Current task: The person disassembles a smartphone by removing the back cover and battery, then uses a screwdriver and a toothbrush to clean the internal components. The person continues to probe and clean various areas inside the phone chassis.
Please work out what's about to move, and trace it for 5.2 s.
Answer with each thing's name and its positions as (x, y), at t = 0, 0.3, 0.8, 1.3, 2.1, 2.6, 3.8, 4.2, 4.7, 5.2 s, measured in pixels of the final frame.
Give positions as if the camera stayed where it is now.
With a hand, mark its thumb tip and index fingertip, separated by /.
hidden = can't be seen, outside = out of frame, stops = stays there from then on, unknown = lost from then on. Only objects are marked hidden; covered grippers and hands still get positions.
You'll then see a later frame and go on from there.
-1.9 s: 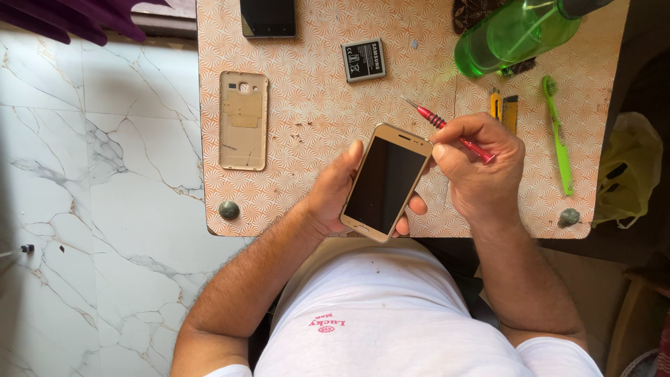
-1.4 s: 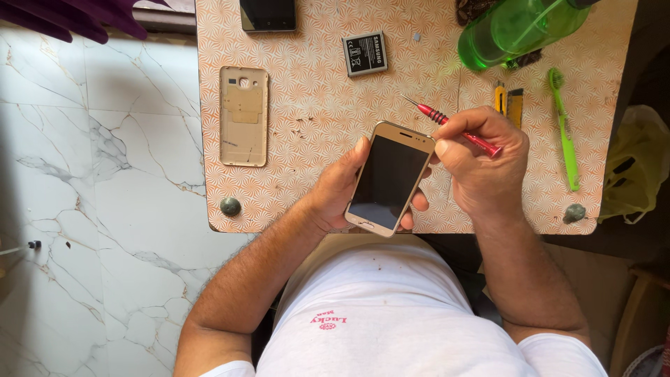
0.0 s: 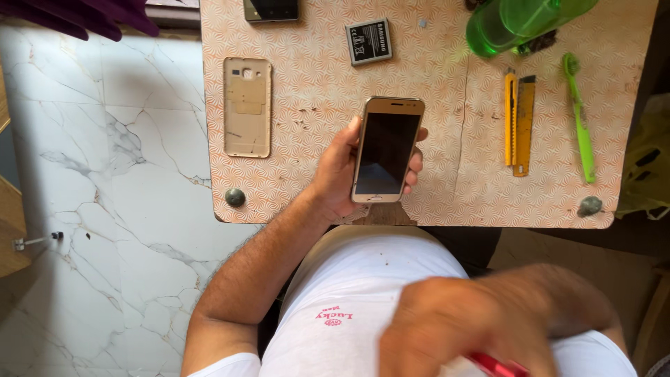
gold smartphone: (387, 150) (382, 151) (395, 151) (417, 154) (409, 145) (410, 157) (403, 143) (402, 148) (327, 160) (327, 160)
red precision screwdriver: (492, 364) (439, 227) (461, 165) (469, 137) (486, 150) (482, 141) (533, 129) (473, 131) (341, 96) (329, 92)
left hand: (354, 112)/(423, 132) (360, 120)/(414, 132) (389, 136)/(408, 126) (399, 151)/(416, 154) (400, 149)/(403, 122) (403, 156)/(410, 127) (391, 151)/(384, 108) (386, 152)/(391, 119) (310, 142)/(304, 140) (283, 138)/(272, 127)
right hand: outside (400, 247)/(381, 234) (409, 183)/(418, 149) (436, 152)/(419, 139) (436, 150)/(434, 136) (439, 137)/(433, 148) (516, 127)/(494, 130) (461, 131)/(472, 117) (333, 102)/(347, 72) (321, 98)/(331, 71)

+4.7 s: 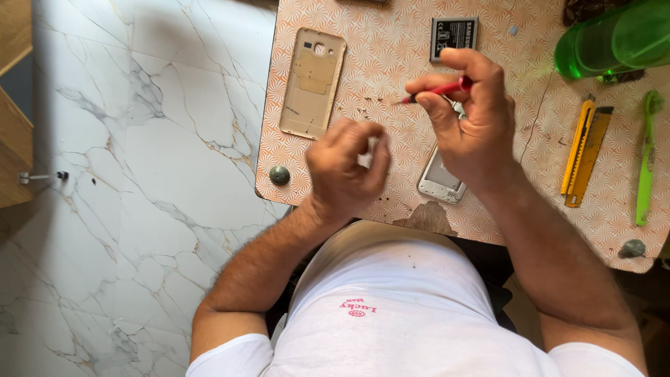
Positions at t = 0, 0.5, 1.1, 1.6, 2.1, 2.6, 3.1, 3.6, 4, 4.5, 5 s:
red precision screwdriver: (434, 91) (419, 83) (445, 80) (431, 78) (438, 83) (440, 77) (507, 93) (556, 138) (552, 128) (541, 133) (521, 168)
left hand: (385, 133)/(382, 130) (356, 123)/(351, 110) (364, 115)/(361, 105) (364, 121)/(359, 104) (373, 119)/(368, 105) (352, 119)/(350, 106) (356, 123)/(354, 112) (400, 140)/(403, 130) (446, 186)/(446, 172) (443, 195)/(446, 178) (421, 157)/(439, 152)
right hand: (422, 96)/(451, 67) (407, 88)/(431, 61) (442, 75)/(471, 47) (423, 76)/(451, 51) (430, 81)/(456, 58) (431, 80)/(452, 60) (498, 99)/(543, 68) (560, 140)/(596, 122) (561, 129)/(586, 115) (543, 133)/(565, 120) (527, 169)/(545, 150)

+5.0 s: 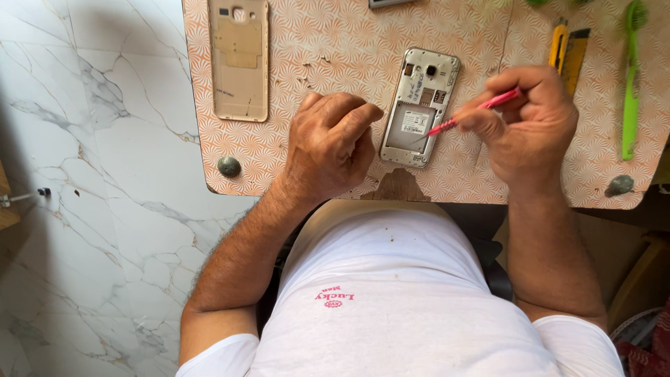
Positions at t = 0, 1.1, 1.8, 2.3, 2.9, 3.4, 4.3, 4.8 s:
red precision screwdriver: (469, 114) (443, 121) (395, 164) (390, 150) (366, 136) (362, 141) (377, 138) (392, 127)
yellow utility knife: (558, 45) (558, 45) (558, 45) (558, 45) (545, 61) (545, 73) (468, 123) (440, 132)
left hand: (358, 124)/(373, 114) (382, 140)/(379, 134) (376, 147)/(380, 141) (385, 147)/(390, 136) (368, 126)/(385, 121) (358, 119)/(388, 119) (376, 128)/(399, 121) (390, 134)/(397, 124)
right hand: (473, 116)/(493, 88) (467, 112)/(470, 101) (394, 189)/(401, 172) (387, 169)/(400, 159) (527, 96)/(558, 81) (544, 94)/(557, 91) (471, 145)/(460, 136) (445, 141)/(451, 134)

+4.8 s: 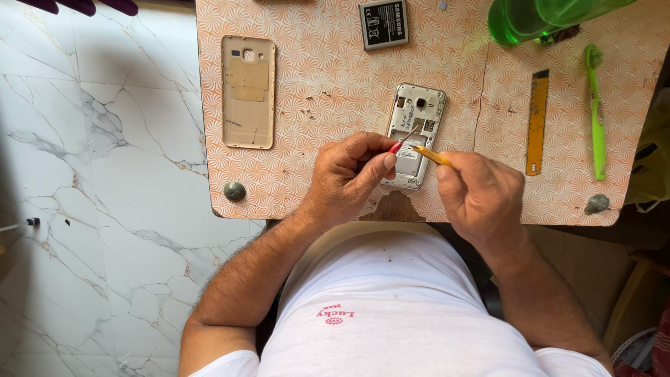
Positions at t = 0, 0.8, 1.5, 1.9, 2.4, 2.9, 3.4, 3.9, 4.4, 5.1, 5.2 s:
red precision screwdriver: (392, 152) (386, 151) (388, 154) (387, 154) (387, 158) (382, 165) (387, 167) (394, 154) (393, 160) (396, 159) (393, 151)
yellow utility knife: (435, 157) (442, 143) (434, 156) (444, 151) (437, 153) (455, 132) (462, 138) (472, 138) (460, 149) (454, 155) (452, 143)
left hand: (391, 158)/(397, 150) (384, 156)/(391, 153) (383, 158)/(390, 157) (378, 156)/(392, 161) (378, 155)/(393, 166) (376, 153)/(393, 168) (380, 152)/(398, 168) (383, 158)/(390, 159) (391, 167)/(390, 160) stops
right hand: (440, 165)/(446, 159) (448, 157)/(456, 150) (438, 164)/(444, 158) (445, 159)/(450, 156) (445, 159)/(450, 154) (452, 143)/(462, 146) (464, 142)/(468, 146) (466, 147)/(479, 146) (459, 156)/(466, 153) (452, 161)/(458, 159) (456, 153)/(461, 160)

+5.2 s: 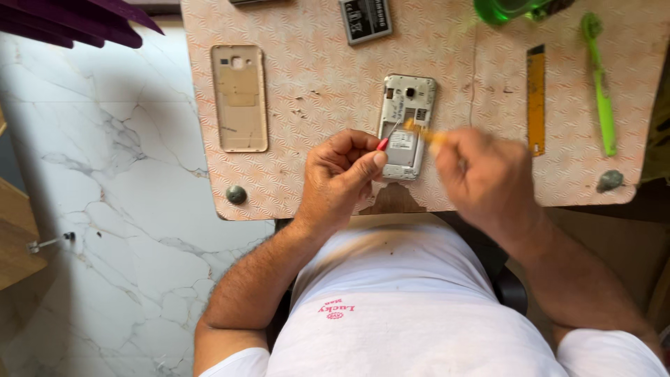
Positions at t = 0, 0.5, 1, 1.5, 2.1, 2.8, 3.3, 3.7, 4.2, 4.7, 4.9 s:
red precision screwdriver: (381, 146) (380, 150) (383, 150) (384, 146) (380, 144) (380, 144) (380, 149) (383, 146) (389, 145) (391, 158) (392, 158)
yellow utility knife: (427, 133) (436, 132) (421, 152) (415, 155) (415, 142) (417, 133) (426, 139) (413, 145) (516, 86) (498, 100) (498, 100)
left hand: (380, 159)/(383, 153) (385, 160)/(379, 152) (383, 156)/(377, 152) (383, 153)/(377, 148) (382, 152)/(377, 150) (383, 152)/(377, 149) (383, 156)/(380, 153) (382, 155)/(383, 152) (384, 156)/(390, 156) (385, 151)/(401, 157) (386, 150)/(403, 159)
right hand: (442, 143)/(448, 150) (448, 142)/(454, 142) (431, 159)/(441, 152) (429, 163)/(439, 159) (430, 150)/(439, 149) (436, 142)/(445, 145) (443, 156)/(456, 154) (425, 155)/(434, 151) (486, 116)/(501, 110) (527, 120)/(546, 95) (544, 109)/(557, 109)

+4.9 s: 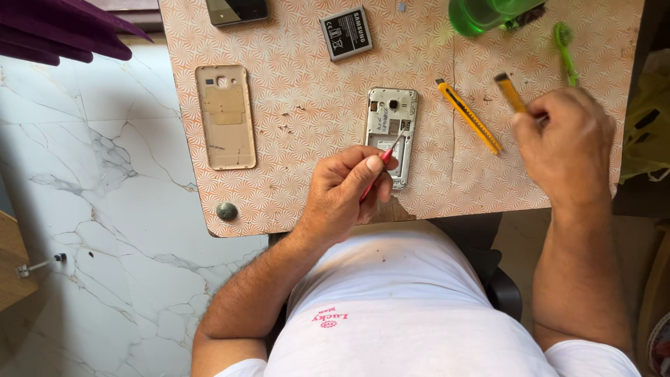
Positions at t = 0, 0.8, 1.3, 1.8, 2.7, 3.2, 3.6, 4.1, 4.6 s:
red precision screwdriver: (380, 168) (383, 175) (384, 178) (386, 167) (385, 160) (383, 165) (385, 180) (395, 181) (402, 178)
flat yellow blade case: (513, 96) (421, 131) (413, 156) (411, 161) (419, 155) (490, 114) (530, 88) (550, 98) (550, 98)
left hand: (374, 160)/(391, 168) (375, 163)/(390, 179) (376, 162)/(392, 181) (378, 172)/(384, 170) (384, 171)/(378, 160) (385, 174)/(380, 166) (381, 162)/(400, 173) (383, 162)/(405, 186) (394, 173)/(406, 179)
right hand: (525, 113)/(538, 113) (426, 161)/(433, 155) (425, 163)/(433, 158) (428, 170)/(433, 166) (436, 162)/(438, 162) (486, 129)/(483, 119) (534, 107)/(570, 69) (430, 167)/(433, 155) (411, 172)/(403, 168)

